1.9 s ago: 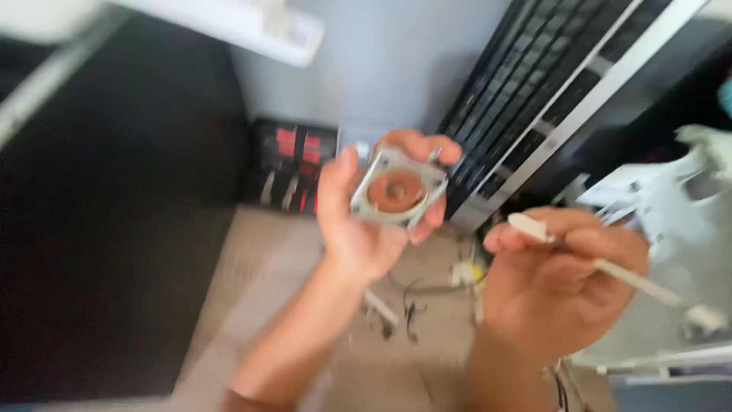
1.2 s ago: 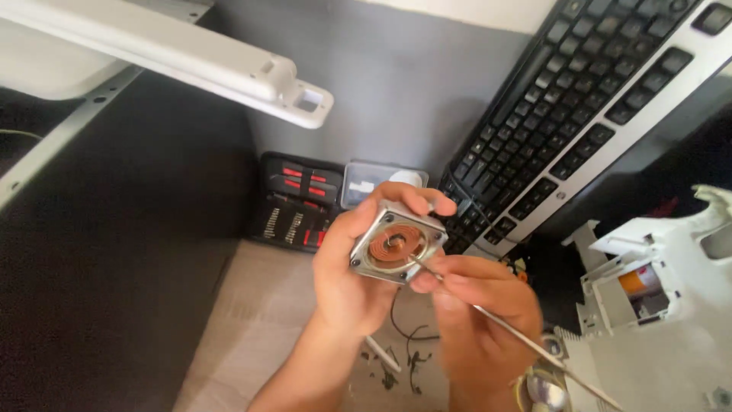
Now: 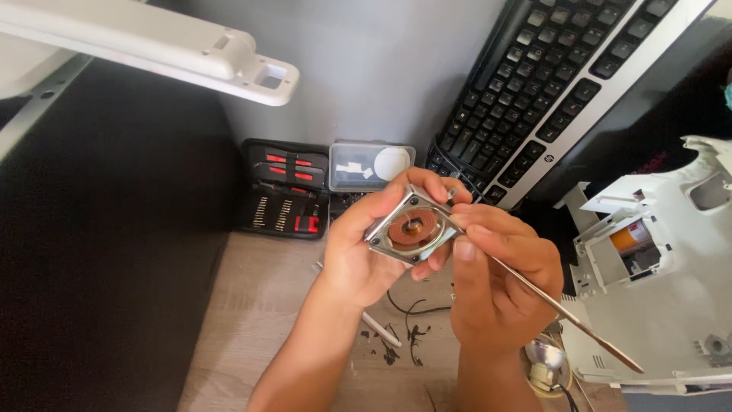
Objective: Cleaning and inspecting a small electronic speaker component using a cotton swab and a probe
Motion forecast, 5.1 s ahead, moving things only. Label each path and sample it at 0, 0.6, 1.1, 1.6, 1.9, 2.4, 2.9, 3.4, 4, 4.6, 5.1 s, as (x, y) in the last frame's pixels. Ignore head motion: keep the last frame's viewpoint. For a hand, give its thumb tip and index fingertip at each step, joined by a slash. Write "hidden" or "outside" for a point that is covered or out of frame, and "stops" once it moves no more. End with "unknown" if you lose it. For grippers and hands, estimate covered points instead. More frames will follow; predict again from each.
small square metal speaker with copper-colored center: (413, 227) (421, 225) (420, 234) (412, 236) (411, 236) (412, 238) (414, 237) (412, 237) (409, 243) stops
long metal spatula probe: (542, 295) (532, 282) (518, 292) (504, 299) (504, 300) (506, 306) (506, 300) (510, 301) (512, 300) (527, 301) (521, 300)
left hand: (400, 190)/(439, 201) (399, 193)/(439, 197) (388, 212)/(423, 205) (382, 214)/(421, 207) (381, 216)/(420, 207) (383, 220)/(422, 211) (385, 217)/(423, 209) (383, 217)/(421, 208) (381, 225)/(418, 212) (384, 227)/(422, 214) (383, 227)/(423, 216)
right hand: (470, 243)/(478, 237) (468, 234)/(469, 228) (449, 236)/(460, 234) (443, 239)/(454, 238) (444, 240)/(452, 238) (445, 243)/(454, 241) (440, 250)/(449, 249) (443, 250)/(452, 250) (448, 256)/(455, 255) (454, 254)/(463, 254) (454, 257)/(462, 256)

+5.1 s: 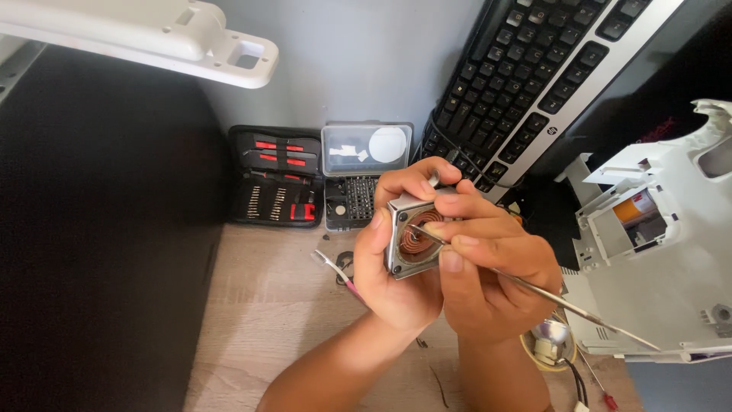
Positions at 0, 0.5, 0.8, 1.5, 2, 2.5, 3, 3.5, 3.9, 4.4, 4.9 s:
left hand: (383, 218)/(426, 203) (383, 219)/(426, 203) (381, 220)/(424, 203) (386, 219)/(426, 202) (379, 218)/(420, 200) (377, 215)/(420, 199) (376, 217)/(419, 200) (377, 218)/(420, 202) (376, 219)/(420, 202) (372, 208)/(413, 196) (379, 202)/(420, 194)
right hand: (460, 245)/(469, 244) (453, 247)/(462, 248) (449, 246)/(458, 249) (443, 250)/(451, 251) (444, 248)/(452, 248) (442, 251)/(450, 248) (440, 255)/(450, 252) (435, 257)/(444, 256) (434, 260)/(442, 256) (427, 259)/(431, 262) (431, 257)/(438, 264)

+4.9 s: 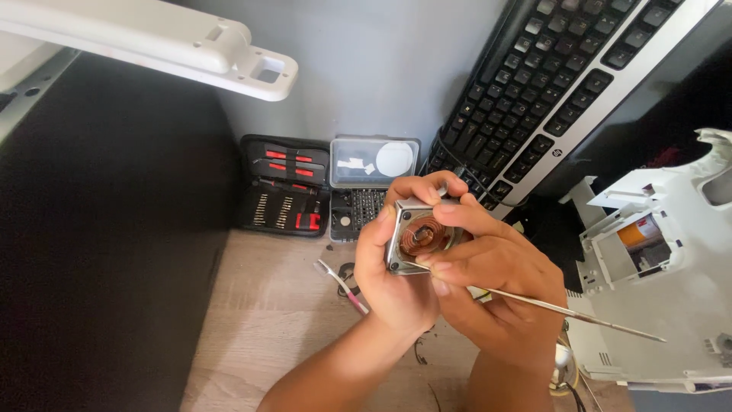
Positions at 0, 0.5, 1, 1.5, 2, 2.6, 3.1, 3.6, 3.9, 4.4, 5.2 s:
long metal spatula probe: (535, 302) (539, 301) (553, 319) (563, 337) (568, 339) (596, 320) (588, 319) (566, 319) (560, 311) (549, 316) (562, 312)
left hand: (389, 214)/(430, 208) (393, 208)/(433, 206) (389, 210)/(440, 211) (371, 208)/(422, 213) (373, 208)/(425, 214) (378, 208)/(429, 213) (383, 217)/(433, 217) (394, 235)/(439, 218) (395, 237)/(437, 216) (396, 233)/(435, 214) (395, 212)/(442, 206)
right hand: (438, 270)/(445, 277) (442, 266)/(445, 275) (493, 301)/(503, 291) (480, 284)/(491, 284) (477, 281)/(490, 283) (504, 264)/(518, 263) (496, 262)/(508, 263) (484, 267)/(498, 268) (484, 256)/(494, 259) (473, 259)/(481, 258) (470, 251)/(477, 248)

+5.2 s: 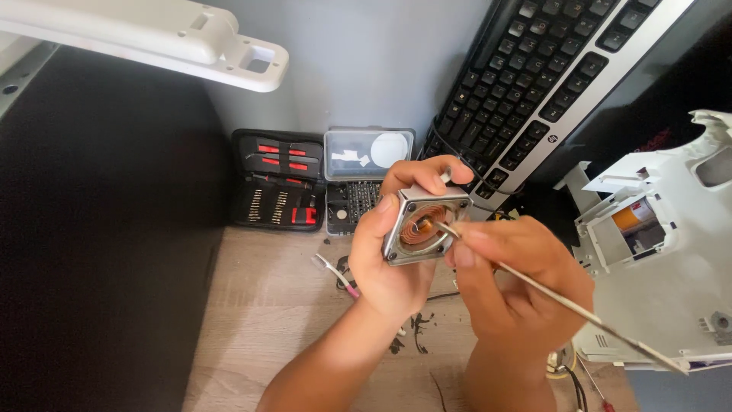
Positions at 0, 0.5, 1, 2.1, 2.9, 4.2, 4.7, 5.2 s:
small square metal speaker with copper-colored center: (423, 227) (422, 228) (390, 193) (385, 197) (372, 204) (395, 189) (388, 181) (395, 193)
long metal spatula probe: (560, 299) (560, 280) (475, 278) (403, 270) (464, 286) (420, 274) (412, 262) (417, 275)
left hand: (389, 203)/(437, 195) (393, 206)/(438, 201) (391, 187)/(409, 159) (370, 156)/(396, 168) (339, 139)/(394, 169) (405, 169)/(403, 188) (408, 169)/(405, 184) (380, 160)/(409, 172)
right hand: (466, 240)/(474, 238) (465, 240)/(478, 235) (448, 205)/(431, 199) (397, 204)/(393, 209) (411, 218)/(400, 215) (399, 205)/(405, 211) (411, 203)/(412, 212) (411, 203)/(407, 207)

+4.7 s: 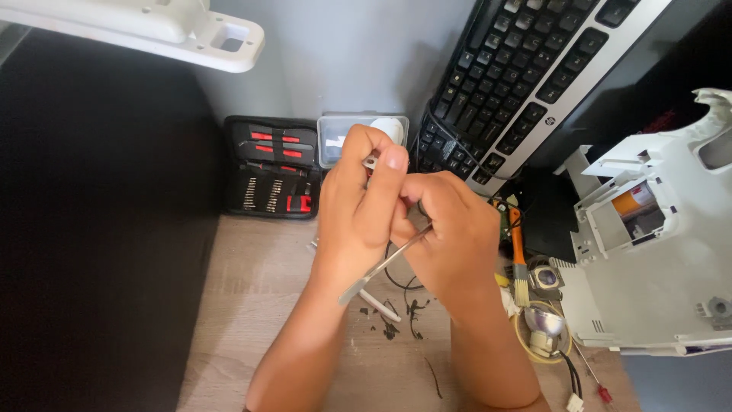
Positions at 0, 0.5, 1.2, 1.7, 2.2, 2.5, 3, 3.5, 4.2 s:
small square metal speaker with copper-colored center: (375, 166) (384, 179) (390, 177) (343, 172) (336, 169) (335, 170) (349, 182) (389, 205) (397, 208)
long metal spatula probe: (403, 248) (407, 261) (412, 258) (375, 311) (421, 282) (449, 265) (498, 235) (482, 245) (477, 245)
left hand: (395, 152)/(394, 169) (366, 144)/(398, 157) (376, 143)/(392, 162) (304, 121)/(354, 135) (279, 123)/(345, 132) (274, 119)/(347, 132) (297, 120)/(367, 143) (370, 141)/(420, 171) (387, 148)/(424, 181)
right hand: (401, 189)/(402, 198) (401, 189)/(396, 193) (388, 190)/(388, 193) (367, 268)/(377, 259) (285, 328)/(305, 326) (226, 301)/(251, 271) (460, 193)/(439, 218) (419, 213)/(419, 163) (409, 222)/(418, 177)

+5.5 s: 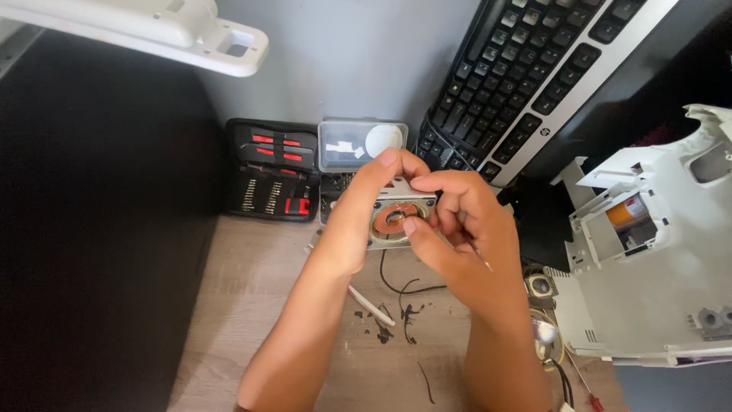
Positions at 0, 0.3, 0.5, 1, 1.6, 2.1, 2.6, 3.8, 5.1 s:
long metal spatula probe: (475, 251) (482, 255) (479, 246) (485, 244) (460, 259) (446, 260) (463, 258) (452, 257) (553, 277)
left hand: (396, 154)/(425, 189) (404, 158)/(428, 193) (410, 160)/(427, 192) (406, 154)/(430, 191) (417, 167)/(423, 203) (423, 167)/(425, 205) (418, 164)/(424, 202) (425, 164)/(428, 203) (383, 154)/(435, 195)
right hand: (411, 223)/(417, 189) (417, 224)/(424, 193) (420, 221)/(424, 191) (419, 225)/(421, 192) (412, 232)/(423, 207) (419, 231)/(430, 207) (415, 230)/(424, 209) (419, 228)/(427, 210) (589, 246)/(487, 228)

